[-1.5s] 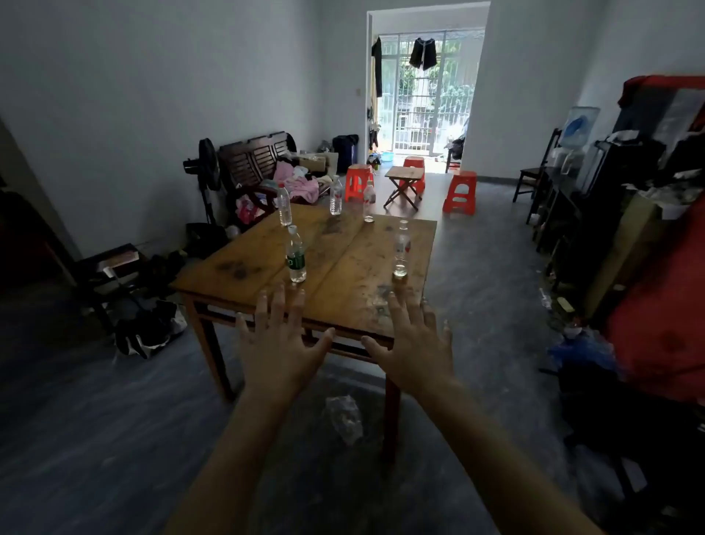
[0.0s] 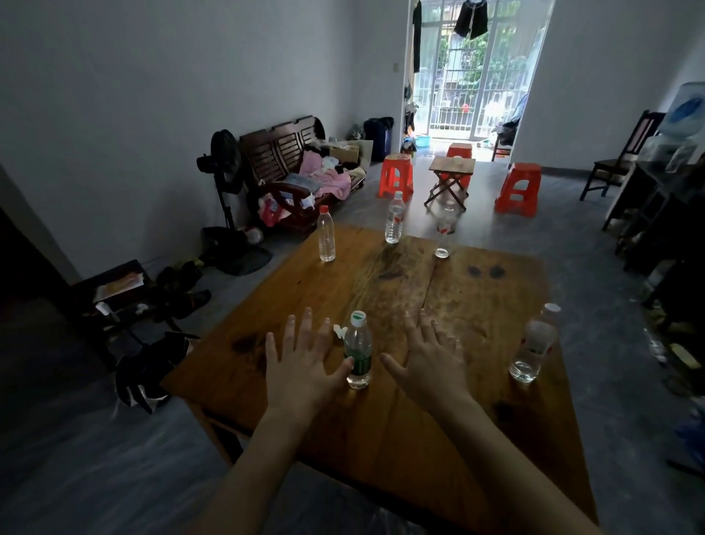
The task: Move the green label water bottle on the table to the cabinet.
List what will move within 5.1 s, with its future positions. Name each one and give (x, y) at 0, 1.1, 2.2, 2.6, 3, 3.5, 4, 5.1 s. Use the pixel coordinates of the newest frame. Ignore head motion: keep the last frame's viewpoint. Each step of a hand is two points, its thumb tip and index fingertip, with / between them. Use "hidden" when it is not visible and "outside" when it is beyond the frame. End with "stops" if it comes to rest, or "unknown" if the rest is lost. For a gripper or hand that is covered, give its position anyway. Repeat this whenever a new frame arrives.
green label water bottle: (358, 352) (359, 350) (370, 296) (425, 286) (617, 337) outside outside outside
left hand: (352, 352)/(327, 311) (361, 367)/(365, 324) (378, 302)/(381, 269) (434, 296)/(440, 259) (642, 361)/(648, 302) outside outside outside
right hand: (380, 350)/(409, 308) (376, 340)/(405, 313) (412, 331)/(387, 338) (463, 334)/(433, 335) (652, 418)/(589, 398) outside outside outside

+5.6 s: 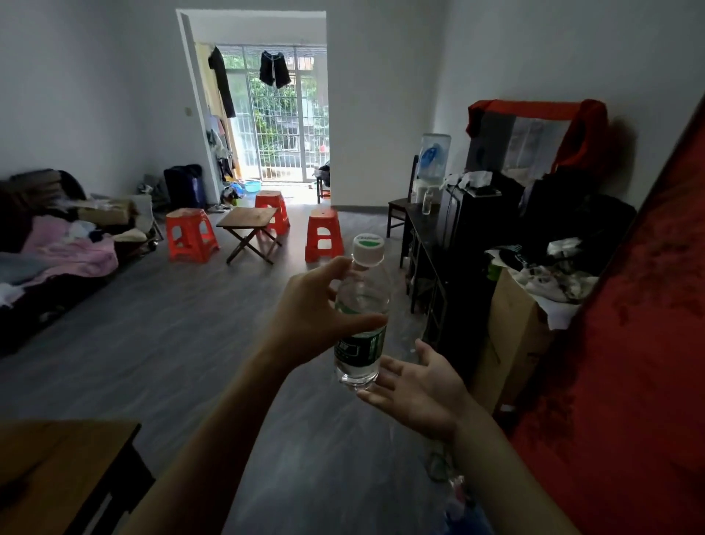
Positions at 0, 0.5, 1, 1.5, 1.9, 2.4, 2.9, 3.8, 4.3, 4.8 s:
green label water bottle: (361, 312) (363, 241) (369, 193) (349, 179) (351, 164) (367, 156) (375, 151) (392, 145) (414, 144) (425, 150)
left hand: (379, 319)/(364, 269) (376, 237)/(367, 216) (377, 189)/(370, 172) (356, 173)/(351, 161) (357, 160)/(354, 150) (371, 154)/(369, 145) (379, 150)/(377, 142) (394, 147)/(395, 142) (416, 146)/(418, 142) (425, 150)/(431, 150)
right hand: (410, 339)/(367, 364) (395, 263)/(364, 283) (391, 211)/(369, 224) (367, 193)/(351, 206) (367, 179)/(353, 189) (379, 171)/(369, 177) (385, 166)/(376, 173) (403, 161)/(395, 167) (424, 162)/(417, 166) (434, 168)/(427, 172)

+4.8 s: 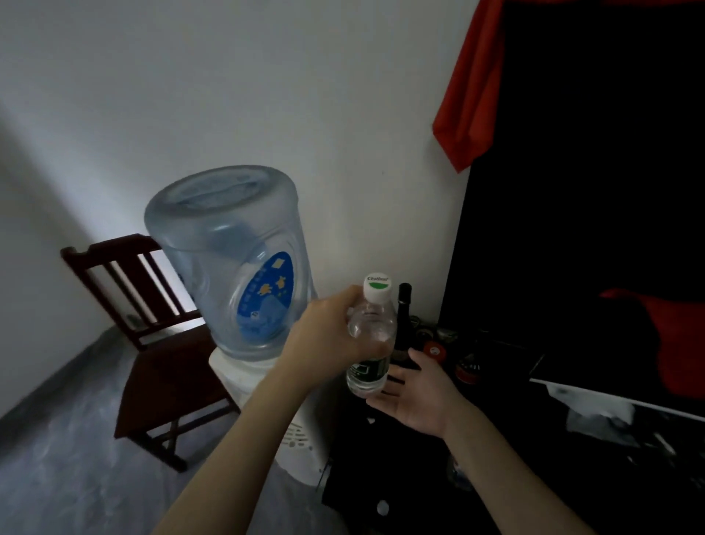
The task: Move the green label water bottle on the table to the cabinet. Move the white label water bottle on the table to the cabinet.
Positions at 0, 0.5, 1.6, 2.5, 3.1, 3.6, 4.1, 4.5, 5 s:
green label water bottle: (371, 336) (366, 361) (385, 427) (369, 485) (369, 485) hidden hidden hidden hidden
left hand: (394, 346)/(376, 306) (373, 373)/(373, 339) (389, 434)/(391, 397) (443, 404)/(436, 335) outside unknown
right hand: (407, 351)/(376, 376) (401, 375)/(372, 393) (396, 421)/(390, 427) (501, 415)/(553, 357) outside unknown

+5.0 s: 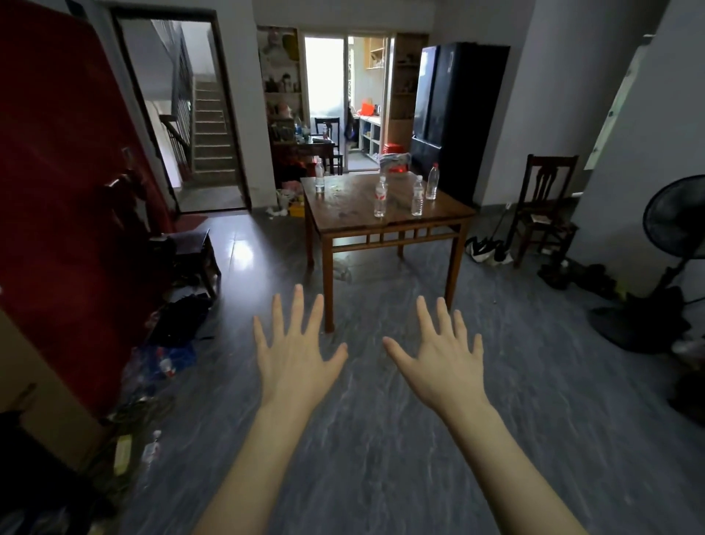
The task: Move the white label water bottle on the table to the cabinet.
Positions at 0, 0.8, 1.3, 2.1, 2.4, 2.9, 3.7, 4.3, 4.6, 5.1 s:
left hand: (346, 336)/(315, 287) (385, 218)/(368, 193) (360, 213)/(349, 194) (339, 181)/(329, 168) (323, 174)/(313, 164) (291, 173)/(283, 164) (294, 163)/(292, 156) (308, 169)/(309, 166) (316, 176)/(316, 171) (320, 164)/(322, 159)
right hand: (386, 334)/(423, 292) (426, 213)/(445, 196) (409, 196)/(421, 183) (375, 171)/(381, 163) (351, 164)/(356, 157) (313, 165)/(319, 161) (314, 162)/(324, 160) (320, 169)/(330, 169) (321, 173)/(331, 173) (324, 175)/(327, 182)

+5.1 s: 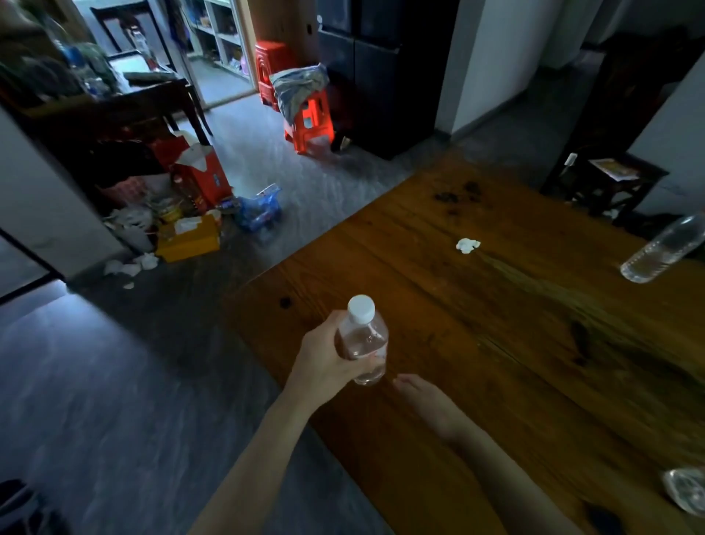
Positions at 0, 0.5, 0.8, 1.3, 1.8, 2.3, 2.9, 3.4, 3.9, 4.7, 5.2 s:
white label water bottle: (363, 342) (439, 333) (507, 337) (659, 393) hidden hidden hidden hidden hidden hidden hidden
left hand: (379, 364)/(364, 323) (457, 362)/(450, 301) (528, 370)/(518, 302) (686, 452)/(699, 355) unknown
right hand: (396, 378)/(396, 375) (473, 355)/(419, 366) (530, 362)/(468, 367) (680, 453)/(582, 420) outside unknown

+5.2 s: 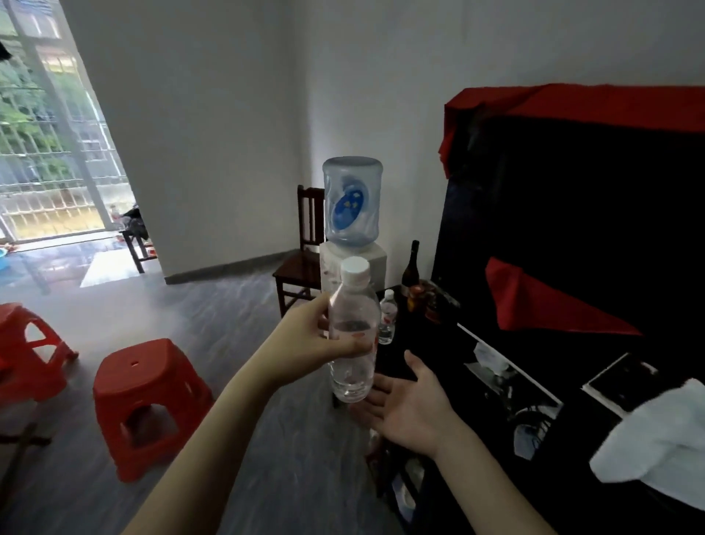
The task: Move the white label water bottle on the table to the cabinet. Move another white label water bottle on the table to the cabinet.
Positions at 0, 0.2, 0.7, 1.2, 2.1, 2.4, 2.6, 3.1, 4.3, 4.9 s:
white label water bottle: (354, 331) (372, 291) (399, 228) (410, 235) (415, 308) (416, 332) (415, 339) (409, 320) hidden hidden
left hand: (368, 342)/(362, 307) (383, 304)/(379, 279) (404, 246)/(402, 230) (414, 254)/(423, 242) (410, 320)/(425, 312) (411, 344)/(423, 335) (407, 351)/(422, 341) (423, 305)/(437, 293) (436, 358)/(499, 332) unknown
right hand: (400, 351)/(357, 382) (409, 322)/(373, 344) (423, 261)/(398, 277) (436, 275)/(413, 280) (438, 347)/(418, 339) (437, 357)/(425, 362) (439, 359)/(430, 367) (440, 309)/(448, 315) (436, 378)/(495, 404) unknown

